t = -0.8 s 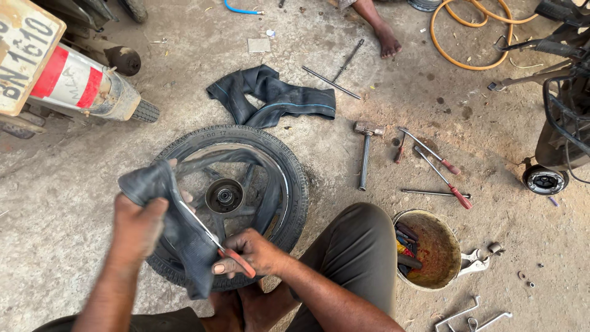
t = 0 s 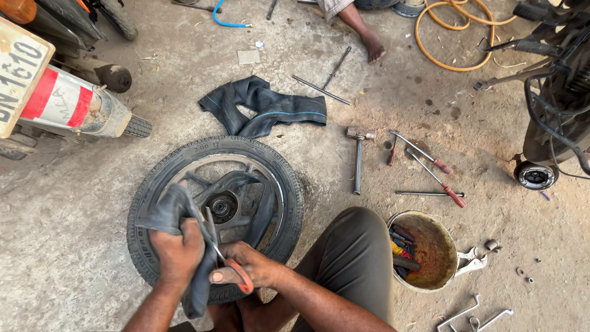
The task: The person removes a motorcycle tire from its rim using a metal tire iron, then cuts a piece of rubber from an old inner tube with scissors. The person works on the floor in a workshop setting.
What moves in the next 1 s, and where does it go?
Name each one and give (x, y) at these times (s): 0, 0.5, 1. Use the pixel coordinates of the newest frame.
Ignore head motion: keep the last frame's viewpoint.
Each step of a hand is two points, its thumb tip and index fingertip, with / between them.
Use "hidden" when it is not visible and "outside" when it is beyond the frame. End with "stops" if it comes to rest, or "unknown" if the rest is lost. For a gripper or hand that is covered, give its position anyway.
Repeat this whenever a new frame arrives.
left hand: (184, 220)/(184, 200) (187, 219)/(185, 186) (159, 196)/(184, 185)
right hand: (212, 279)/(210, 277) (214, 267)/(222, 272) (219, 274)/(236, 266)

